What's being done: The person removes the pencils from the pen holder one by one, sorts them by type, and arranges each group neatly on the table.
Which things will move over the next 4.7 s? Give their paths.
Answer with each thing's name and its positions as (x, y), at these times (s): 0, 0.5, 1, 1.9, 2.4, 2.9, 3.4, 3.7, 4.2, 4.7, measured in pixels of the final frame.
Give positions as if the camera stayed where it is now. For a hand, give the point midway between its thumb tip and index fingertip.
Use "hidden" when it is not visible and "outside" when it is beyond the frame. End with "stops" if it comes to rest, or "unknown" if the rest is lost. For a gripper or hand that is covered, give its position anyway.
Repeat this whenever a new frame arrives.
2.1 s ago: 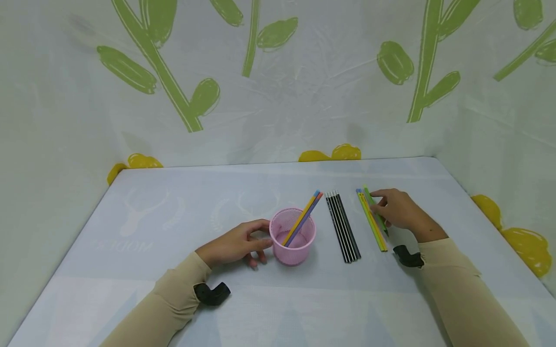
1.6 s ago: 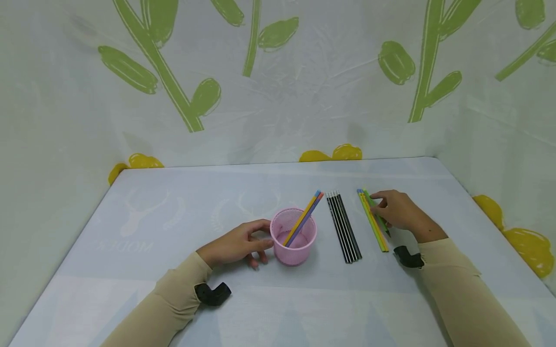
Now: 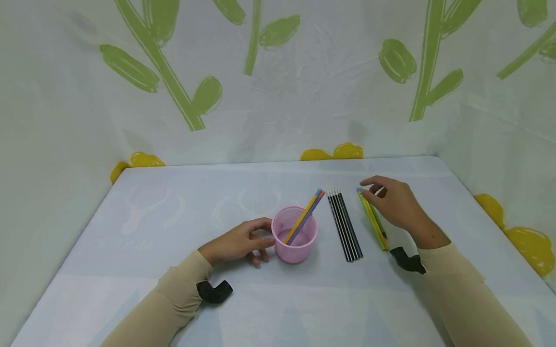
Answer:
purple pencil with red eraser: (307, 219) (307, 219) (307, 219) (307, 219) (306, 219) (306, 219) (312, 211) (321, 204) (336, 196) (356, 190)
right hand: (360, 190) (342, 184) (327, 188) (313, 209) (309, 215) (308, 213) (317, 205) (326, 194) (344, 179) (356, 167)

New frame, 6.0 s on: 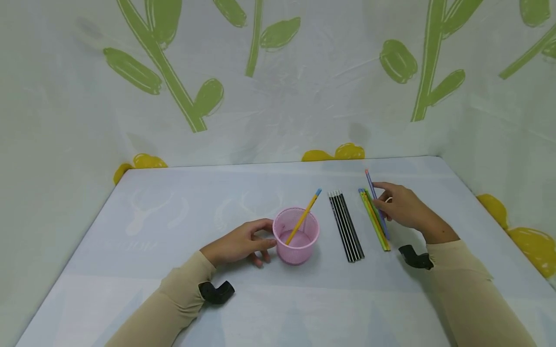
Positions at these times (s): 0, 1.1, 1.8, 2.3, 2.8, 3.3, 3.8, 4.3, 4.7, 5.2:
purple pencil with red eraser: (377, 204) (383, 218) stops
orange-yellow pencil with blue eraser: (304, 217) (304, 217) (304, 217) (304, 217) (304, 217) (304, 217) (304, 217) (305, 218) (310, 213) (334, 192)
right hand: (371, 193) (376, 208) (376, 208) (375, 208) (364, 196) (324, 203) (306, 215) (307, 213) (313, 206) (341, 181)

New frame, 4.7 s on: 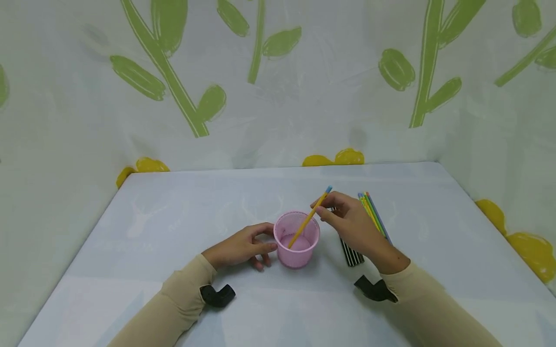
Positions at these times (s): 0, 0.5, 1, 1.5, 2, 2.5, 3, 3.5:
orange-yellow pencil with blue eraser: (310, 217) (334, 196) (359, 184) (373, 183) (372, 189) (381, 198) (384, 213) (385, 219)
right hand: (314, 209) (341, 185) (360, 169) (372, 165) (372, 172) (378, 181) (377, 199) (378, 206)

